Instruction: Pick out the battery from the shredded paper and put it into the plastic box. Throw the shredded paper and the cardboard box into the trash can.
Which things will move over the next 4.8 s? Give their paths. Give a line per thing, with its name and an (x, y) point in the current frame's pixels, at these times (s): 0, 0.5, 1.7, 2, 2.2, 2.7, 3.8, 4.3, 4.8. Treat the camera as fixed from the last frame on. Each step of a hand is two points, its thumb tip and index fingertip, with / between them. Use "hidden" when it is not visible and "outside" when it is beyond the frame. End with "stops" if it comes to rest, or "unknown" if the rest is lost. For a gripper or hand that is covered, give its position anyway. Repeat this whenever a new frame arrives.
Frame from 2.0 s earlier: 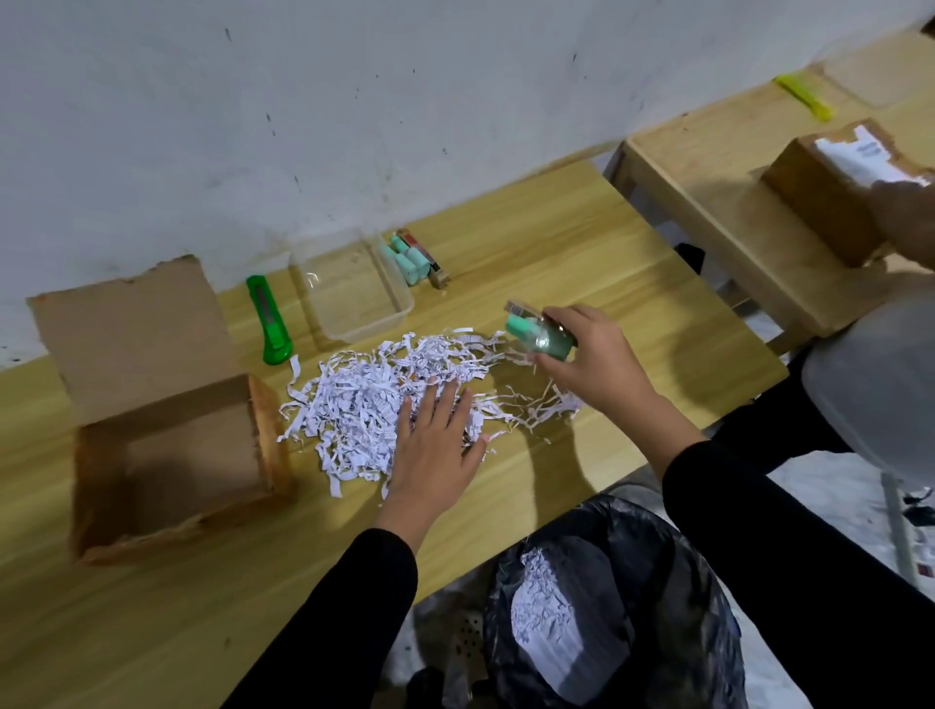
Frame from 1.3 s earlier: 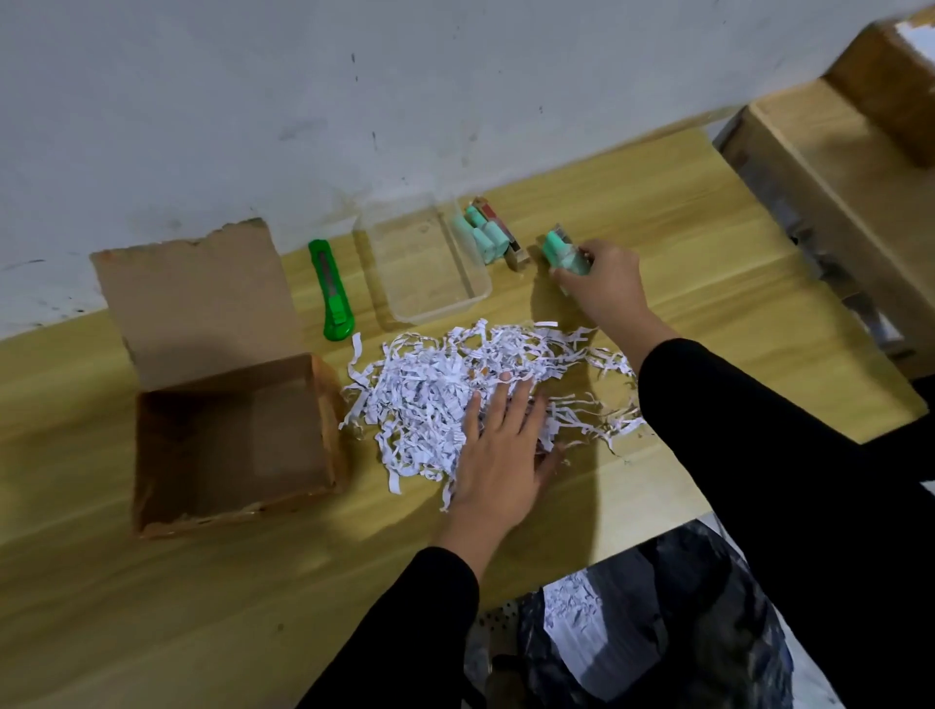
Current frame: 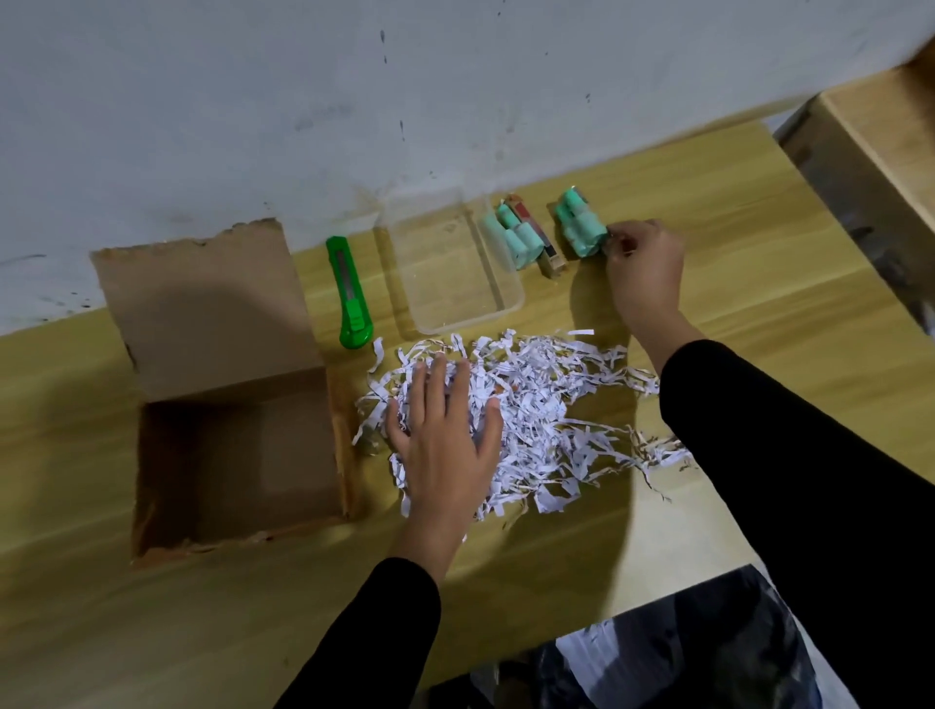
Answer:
mint green battery bundle: (581, 222) (575, 209) (563, 219) stops
pile of white shredded paper: (504, 417) (504, 417) (538, 423) (532, 433) (535, 442) (706, 534) (583, 639) stops
small white paper scraps: hidden hidden hidden hidden hidden (672, 512) (672, 512) (605, 499) (525, 505)
left hand: (491, 399)/(464, 363) (496, 403)/(474, 369) (542, 460)/(503, 370) (536, 461)/(517, 392) (538, 467)/(509, 433) (783, 590)/(758, 530) outside/(817, 695) (470, 494)/(461, 448) (469, 501)/(455, 444)
right hand: (622, 240)/(614, 225) (602, 240)/(595, 230) (573, 499)/(594, 353) (540, 480)/(534, 379) (549, 478)/(540, 415) (752, 601)/(764, 538) outside/(849, 699) (551, 543)/(616, 464) (537, 528)/(532, 509)

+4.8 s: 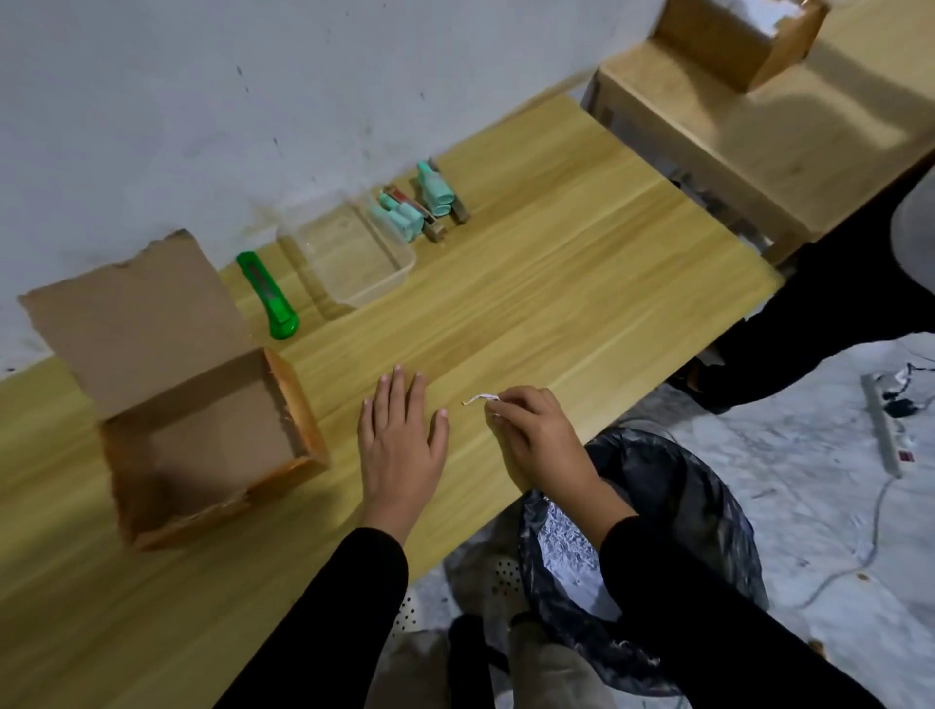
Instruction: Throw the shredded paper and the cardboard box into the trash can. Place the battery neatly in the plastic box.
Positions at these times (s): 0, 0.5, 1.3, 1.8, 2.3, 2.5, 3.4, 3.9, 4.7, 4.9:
open brown cardboard box: (200, 427) (200, 427) (200, 427) (200, 427) (242, 391) (329, 328) (749, 583) (705, 598) hidden hidden
small white paper scraps: (484, 398) (576, 414) hidden hidden hidden hidden hidden hidden hidden hidden
left hand: (439, 410)/(416, 377) (473, 405)/(450, 368) (482, 392)/(460, 359) (146, 415)/(111, 393) (141, 448)/(118, 406) (229, 366)/(222, 323) (705, 527)/(686, 499) (719, 504)/(694, 479) (345, 226)/(317, 209) (323, 232)/(288, 214)
right hand: (498, 412)/(492, 405) (598, 433)/(590, 422) (685, 431)/(688, 409) (346, 371)/(351, 335) (321, 386)/(315, 342) (423, 340)/(415, 293) (805, 635)/(785, 640) (800, 575)/(804, 590) (503, 230)/(521, 209) (442, 191)/(469, 161)

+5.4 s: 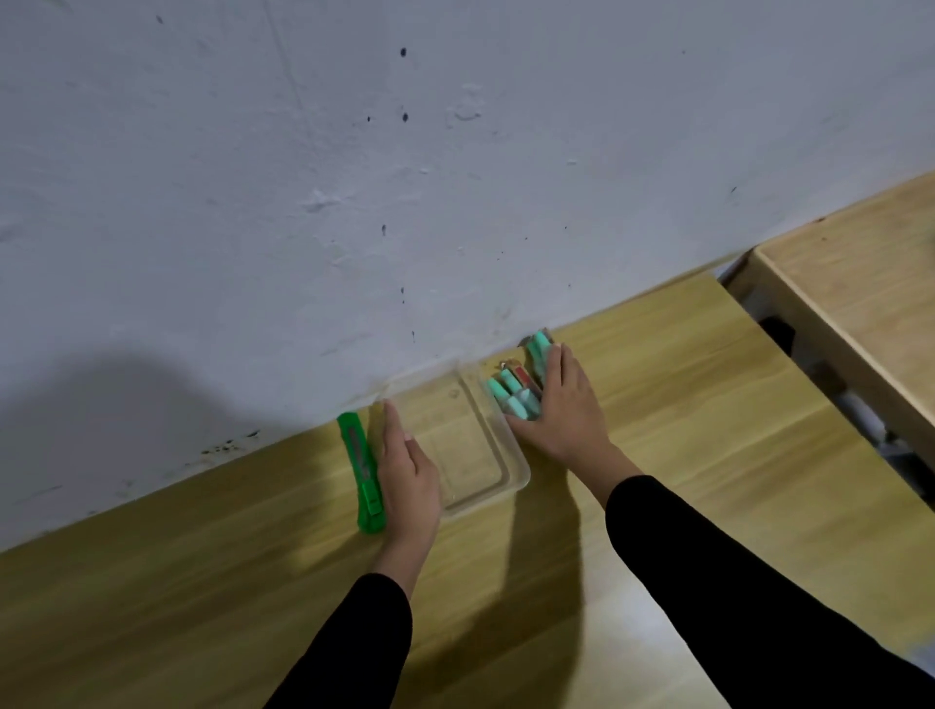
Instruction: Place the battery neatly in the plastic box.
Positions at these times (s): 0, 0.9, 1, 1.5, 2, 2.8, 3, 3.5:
mint green battery bundle: (541, 355) (555, 355) (523, 354) (450, 388) (449, 403) (449, 399) (453, 394) (457, 398)
mint green and red battery bundle: (516, 393) (533, 381) (502, 383) (446, 425) (437, 438) (436, 443) (437, 445) (434, 436)
right hand: (498, 409)/(558, 341) (515, 401)/(560, 340) (492, 410)/(528, 339) (446, 455)/(453, 375) (432, 460)/(431, 399) (433, 455)/(453, 393) (448, 464)/(455, 395) (438, 469)/(454, 401)

